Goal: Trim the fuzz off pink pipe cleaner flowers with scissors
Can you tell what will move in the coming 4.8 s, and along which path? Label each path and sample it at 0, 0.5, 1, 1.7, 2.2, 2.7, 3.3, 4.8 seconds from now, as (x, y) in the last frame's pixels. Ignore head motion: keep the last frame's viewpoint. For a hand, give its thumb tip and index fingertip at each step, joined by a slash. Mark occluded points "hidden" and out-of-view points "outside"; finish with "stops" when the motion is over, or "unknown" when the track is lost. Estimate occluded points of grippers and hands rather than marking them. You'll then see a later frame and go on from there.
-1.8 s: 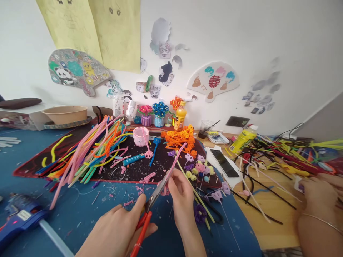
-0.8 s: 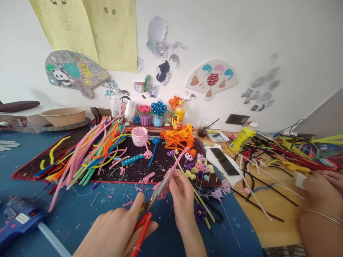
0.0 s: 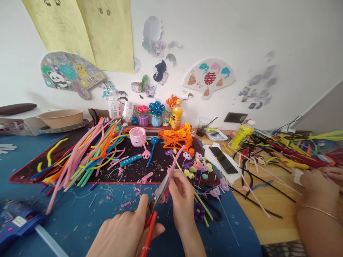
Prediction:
scissors with red and yellow handles: (152, 213) (152, 211) (150, 209) (147, 212) (147, 213) (142, 213) (136, 214) (144, 217)
pink pipe cleaner flower: (169, 176) (167, 174) (165, 176) (161, 181) (162, 181) (161, 182) (158, 186) (159, 182)
left hand: (150, 221)/(146, 213) (152, 218)/(146, 211) (150, 216)/(146, 207) (150, 221)/(145, 214) (147, 220)/(141, 215) (144, 217)/(140, 210) (142, 219)/(135, 216) (143, 226)/(140, 217)
right hand: (170, 177)/(166, 182) (167, 177)/(164, 186) (165, 179)/(162, 186) (163, 181)/(161, 189) (163, 182)/(162, 191) (164, 181)/(162, 190) (163, 181)/(162, 190) (161, 182)/(158, 192)

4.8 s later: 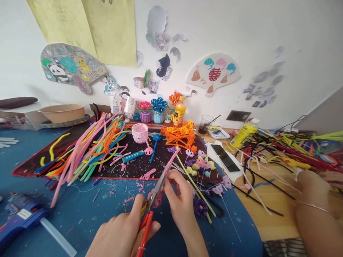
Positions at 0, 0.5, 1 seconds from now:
left hand: (147, 221)/(144, 212) (150, 224)/(146, 220) (151, 223)/(148, 216)

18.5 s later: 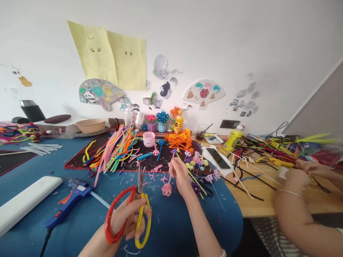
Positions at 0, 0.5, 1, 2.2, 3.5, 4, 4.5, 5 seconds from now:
scissors with red and yellow handles: (137, 198) (146, 181) (141, 170) (148, 174) (157, 187) (146, 168) (147, 165) (144, 163)
pink pipe cleaner flower: (169, 181) (161, 181) (156, 180) (161, 176) (160, 186) (161, 173) stops
left hand: (149, 196)/(148, 212) (161, 179)/(150, 175) (158, 175)/(146, 173) (160, 175)/(148, 171) (159, 183)/(151, 175) (162, 172)/(151, 170) (163, 167)/(158, 173) (162, 164)/(160, 171)
right hand: (172, 160)/(172, 167) (162, 160)/(163, 165) (160, 178)/(153, 178) (163, 178)/(165, 174) (162, 177)/(162, 178) (164, 179)/(164, 180) (164, 178)/(163, 183) (163, 182)/(162, 185)

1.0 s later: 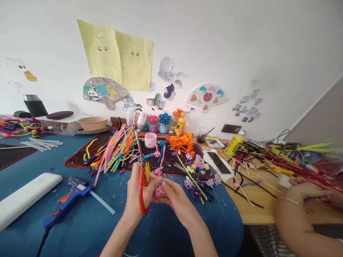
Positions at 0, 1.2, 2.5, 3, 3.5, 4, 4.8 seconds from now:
scissors with red and yellow handles: (144, 171) (150, 176) (159, 189) (149, 169) (150, 166) (147, 164) (145, 163)
pink pipe cleaner flower: (159, 182) (164, 178) (162, 188) (164, 175) stops
left hand: (161, 177)/(149, 174) (162, 177)/(151, 173) (161, 185)/(154, 177) (164, 174)/(153, 171) (166, 170)/(160, 175) (165, 166)/(163, 173) (163, 163)/(157, 168)
right hand: (164, 180)/(155, 179) (166, 181)/(167, 176) (165, 179)/(164, 180) (167, 181)/(166, 183) (166, 180)/(165, 185) stops

